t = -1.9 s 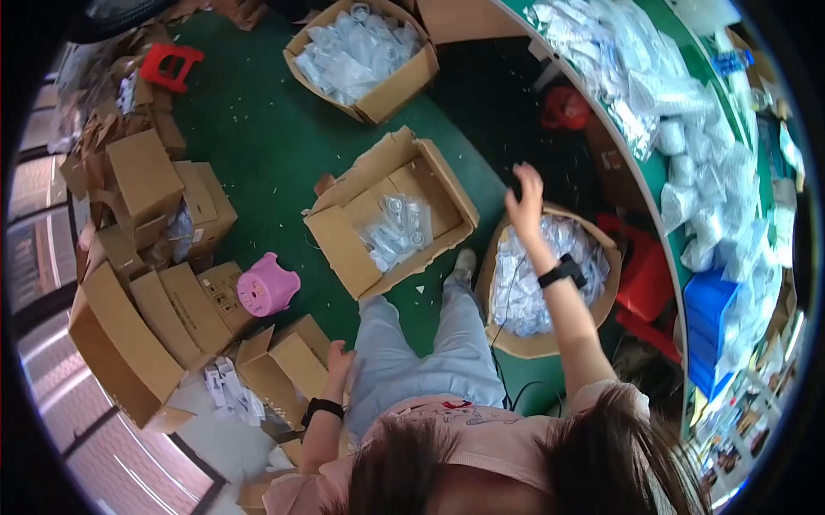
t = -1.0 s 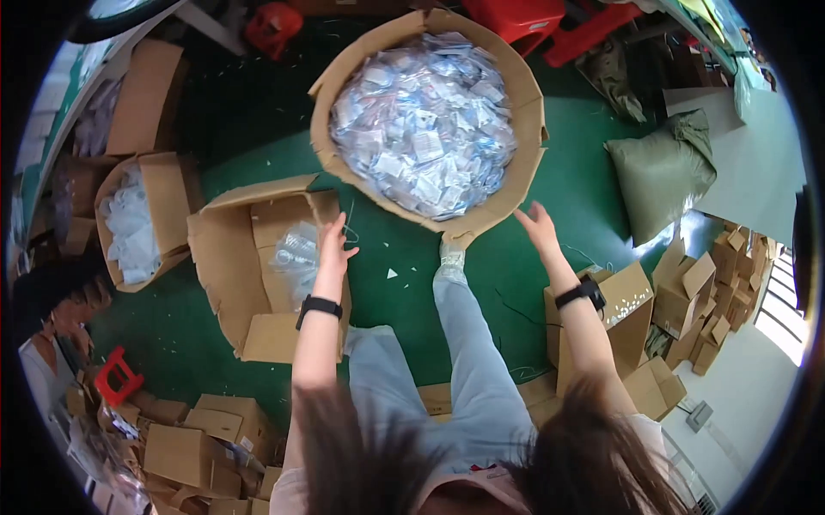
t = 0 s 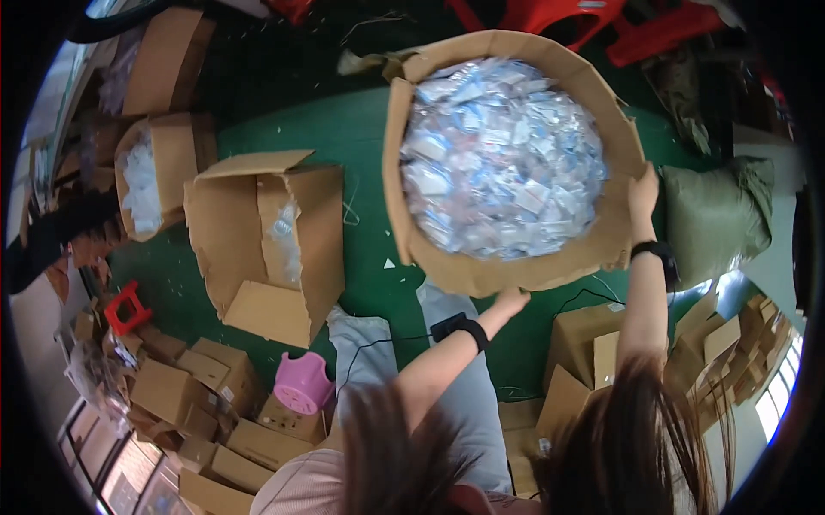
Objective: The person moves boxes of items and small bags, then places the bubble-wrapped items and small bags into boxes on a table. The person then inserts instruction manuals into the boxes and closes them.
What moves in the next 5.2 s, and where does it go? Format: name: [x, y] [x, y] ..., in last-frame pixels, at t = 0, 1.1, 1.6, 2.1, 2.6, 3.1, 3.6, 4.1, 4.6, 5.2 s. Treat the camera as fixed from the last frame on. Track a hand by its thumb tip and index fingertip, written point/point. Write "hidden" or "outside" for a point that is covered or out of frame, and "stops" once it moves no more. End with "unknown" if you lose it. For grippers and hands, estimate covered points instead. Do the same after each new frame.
round cardboard box of small bags: [513, 161] [524, 182] stops
square open cardboard box: [267, 245] [273, 216] [297, 86] stops
left hand: [528, 293]/[527, 286] [307, 281]/[297, 272] [333, 250]/[329, 234] [250, 371]/[255, 359] [162, 259]/[166, 247] [203, 186]/[209, 171] [167, 117]/[180, 97] [93, 61]/[107, 48] unknown
right hand: [635, 181]/[645, 170] [397, 248]/[395, 234] [391, 244]/[395, 224] [452, 334]/[453, 339] [262, 280]/[270, 266] [305, 315]/[317, 308] [229, 215]/[243, 208] [155, 71]/[172, 50] unknown

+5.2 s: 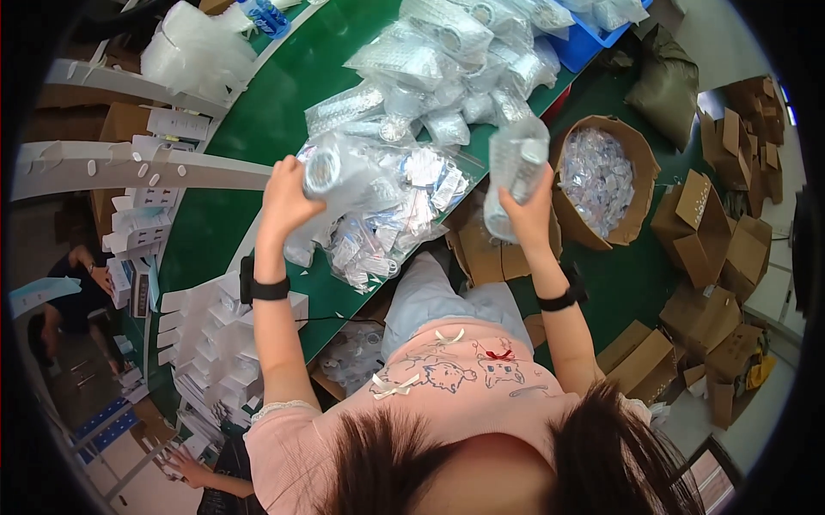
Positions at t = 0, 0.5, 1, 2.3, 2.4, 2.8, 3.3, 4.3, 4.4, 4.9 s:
bunch of bubble-wrapped fans: [338, 180] [373, 206] [338, 179] [504, 196] [505, 199] hidden hidden hidden hidden hidden
bubble-wrapped fan: [516, 174] [538, 234] [548, 239] [514, 226] [514, 226] hidden hidden hidden hidden hidden
stack of bubble-wrapped fans: [397, 62] [397, 62] [397, 62] [397, 62] [397, 62] [397, 62] [397, 62] [421, 61] [419, 62] [587, 161]
left hand: [319, 201]/[311, 182] [354, 236]/[361, 208] [330, 223]/[326, 172] [499, 221]/[493, 210] [500, 225]/[496, 213] [497, 244]/[495, 224] [331, 98]/[314, 89] [390, 40]/[391, 39] [387, 39]/[385, 38] [604, 177]/[575, 109]
right hand: [500, 187]/[533, 155] [528, 238]/[558, 215] [540, 245]/[566, 228] [515, 239]/[516, 238] [514, 244]/[514, 242] [496, 242]/[493, 234] [411, 96]/[407, 73] [396, 46]/[409, 36] [394, 46]/[400, 35] [605, 183]/[599, 134]

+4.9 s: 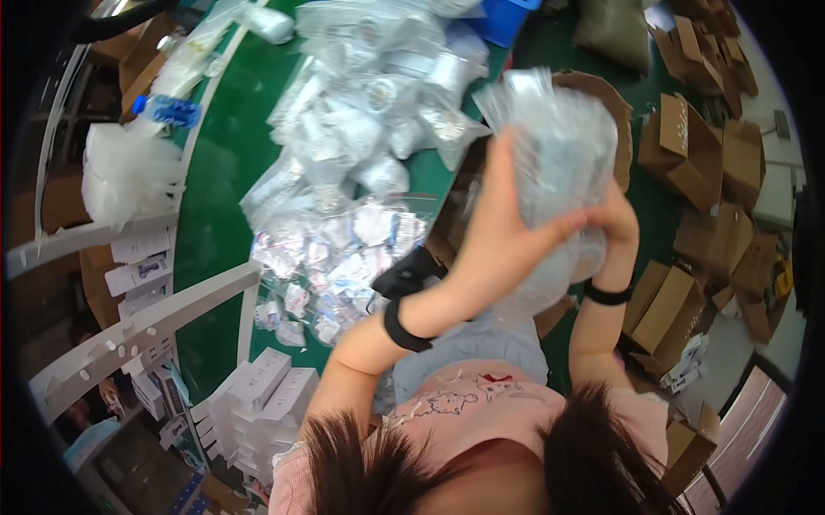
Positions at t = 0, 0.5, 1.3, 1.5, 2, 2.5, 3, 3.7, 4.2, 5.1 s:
stack of bubble-wrapped fans: [552, 180] [488, 224] hidden hidden hidden hidden hidden hidden hidden hidden
pair of bubble-wrapped fans: [284, 191] [284, 191] [284, 191] [284, 191] [284, 191] [291, 199] [291, 200] [209, 155] [508, 247] hidden
bubble-wrapped fan: hidden hidden [316, 147] [316, 147] [316, 147] [316, 147] [348, 123] [541, 189] [521, 217] hidden
left hand: [572, 215]/[519, 129] [495, 212]/[491, 200] [431, 269]/[413, 244] [284, 219]/[259, 193] [314, 203]/[298, 148] [323, 207]/[308, 152] [314, 211]/[315, 160] [259, 195]/[242, 160] [515, 252]/[489, 233] [282, 170]/[266, 164]
right hand: [577, 214]/[561, 136] [501, 220]/[497, 216] [477, 235]/[475, 223] [406, 203]/[395, 190] [329, 219]/[314, 207] [323, 249]/[305, 243] [329, 144]/[328, 109] [557, 189]/[544, 161] [517, 221]/[520, 219] [513, 230]/[508, 222]

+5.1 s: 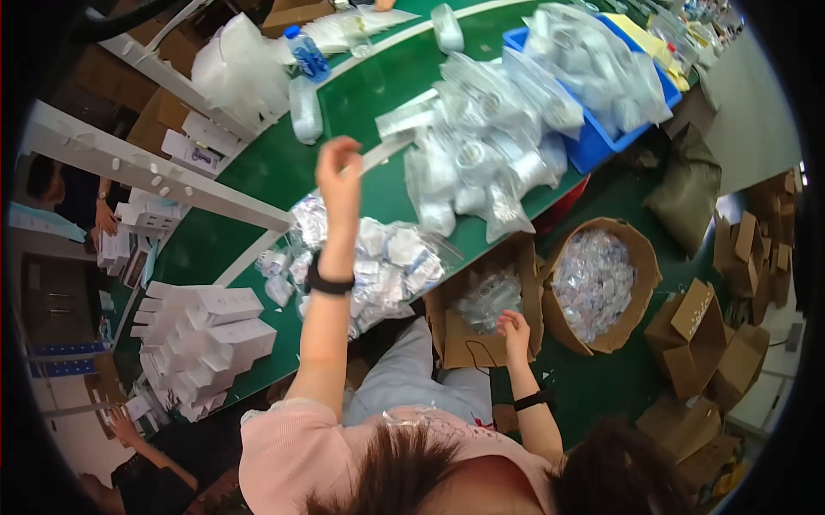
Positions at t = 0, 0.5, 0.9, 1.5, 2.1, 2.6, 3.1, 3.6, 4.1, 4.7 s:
large clear bag of small packets: [370, 264] [370, 264] [370, 264] [370, 264] [370, 264] [370, 264] [355, 264] [345, 253] [368, 246] [352, 247]
bubble-wrapped fan: [304, 109] [292, 121] [497, 168] [537, 330] [519, 318] hidden hidden hidden hidden hidden
bubble-wrapped fan: [410, 118] [410, 118] [410, 118] [409, 124] [508, 310] hidden hidden hidden hidden hidden
left hand: [365, 162]/[356, 150] [308, 135]/[290, 130] [440, 217]/[445, 167] [401, 138]/[392, 127] [499, 328]/[498, 318] [432, 339]/[418, 317] [319, 272]/[294, 262] [351, 303]/[323, 269] [381, 300]/[359, 264] [235, 365]/[214, 366]
right hand: [505, 320]/[503, 311] [471, 283]/[469, 275] [476, 187]/[482, 160] [530, 339]/[533, 327] [520, 324]/[517, 325] [503, 349]/[509, 339] [377, 269]/[394, 239] [350, 240]/[356, 208] [346, 216]/[341, 193] [259, 290]/[229, 261]

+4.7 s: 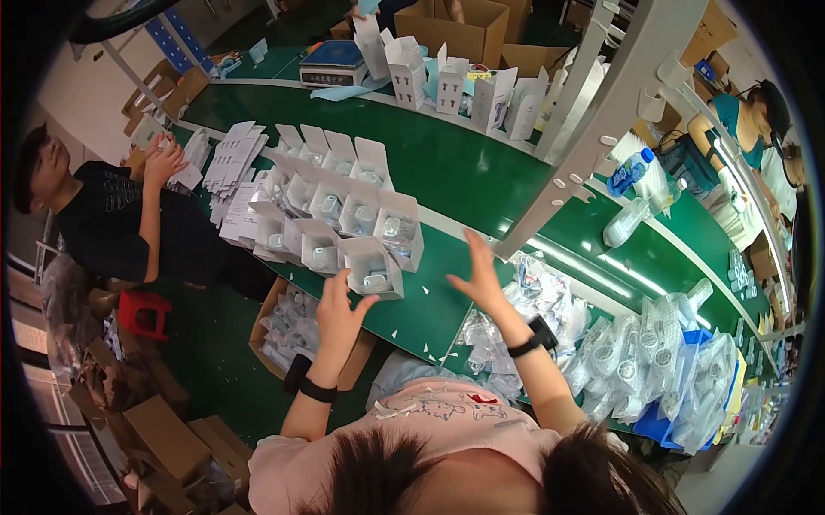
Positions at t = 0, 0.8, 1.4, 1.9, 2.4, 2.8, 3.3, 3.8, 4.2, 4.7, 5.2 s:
bubble-wrapped fan: [625, 223] hidden hidden [599, 184] [605, 297] hidden hidden hidden hidden hidden hidden
open white product box: [398, 232] [471, 139] [390, 111] stops
open white product box: [373, 269] [424, 258] [466, 178] [424, 163] stops
pair of open white product boxes: [300, 148] [300, 148] [300, 148] [300, 148] [300, 148] [300, 148] [298, 150] [299, 146] [316, 107] [298, 88] [298, 88]
pair of open white product boxes: [356, 161] [356, 161] [356, 161] [356, 161] [356, 161] [356, 161] [358, 170] [387, 140] [446, 127] [419, 95] [419, 95]
left hand: [374, 298]/[355, 275] [414, 280]/[400, 279] [463, 211]/[456, 179] [456, 295]/[453, 267] [405, 323]/[406, 298] [263, 150]/[266, 119] [301, 142]/[310, 134] [305, 128]/[308, 126] [319, 90]/[320, 87] [300, 157]/[316, 145] [292, 175]/[297, 173]
right hand: [455, 275]/[470, 234] [467, 152]/[500, 136] [549, 261]/[553, 250] [564, 207]/[579, 196] [577, 326]/[585, 301] [409, 213]/[405, 186] [356, 157]/[361, 153] [417, 125]/[421, 119] [467, 109]/[473, 107] [444, 105]/[447, 89] [346, 194]/[354, 192]

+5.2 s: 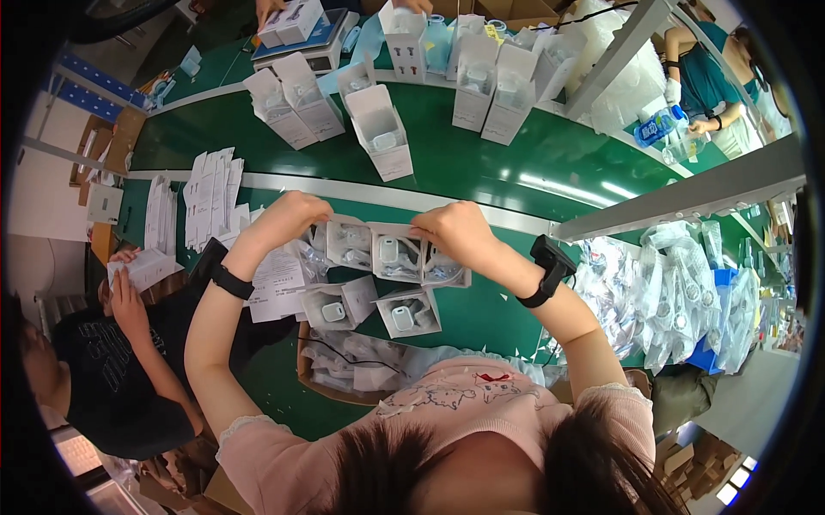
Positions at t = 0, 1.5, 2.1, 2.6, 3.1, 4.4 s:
open white product box: [339, 305] [337, 303] [485, 176] [492, 208] [459, 266] [471, 287]
open white product box: [407, 313] [417, 288] [574, 148] [555, 193] [513, 269] [524, 287]
left hand: [323, 223]/[327, 217] [314, 307]/[319, 282] [467, 149]/[462, 143] [483, 182]/[479, 177] [447, 261]/[435, 238] [427, 225]/[426, 210]
right hand: [418, 235]/[424, 229] [438, 323]/[431, 262] [554, 171]/[593, 150] [541, 225]/[576, 190] [514, 300]/[527, 247] [495, 182]/[491, 165]

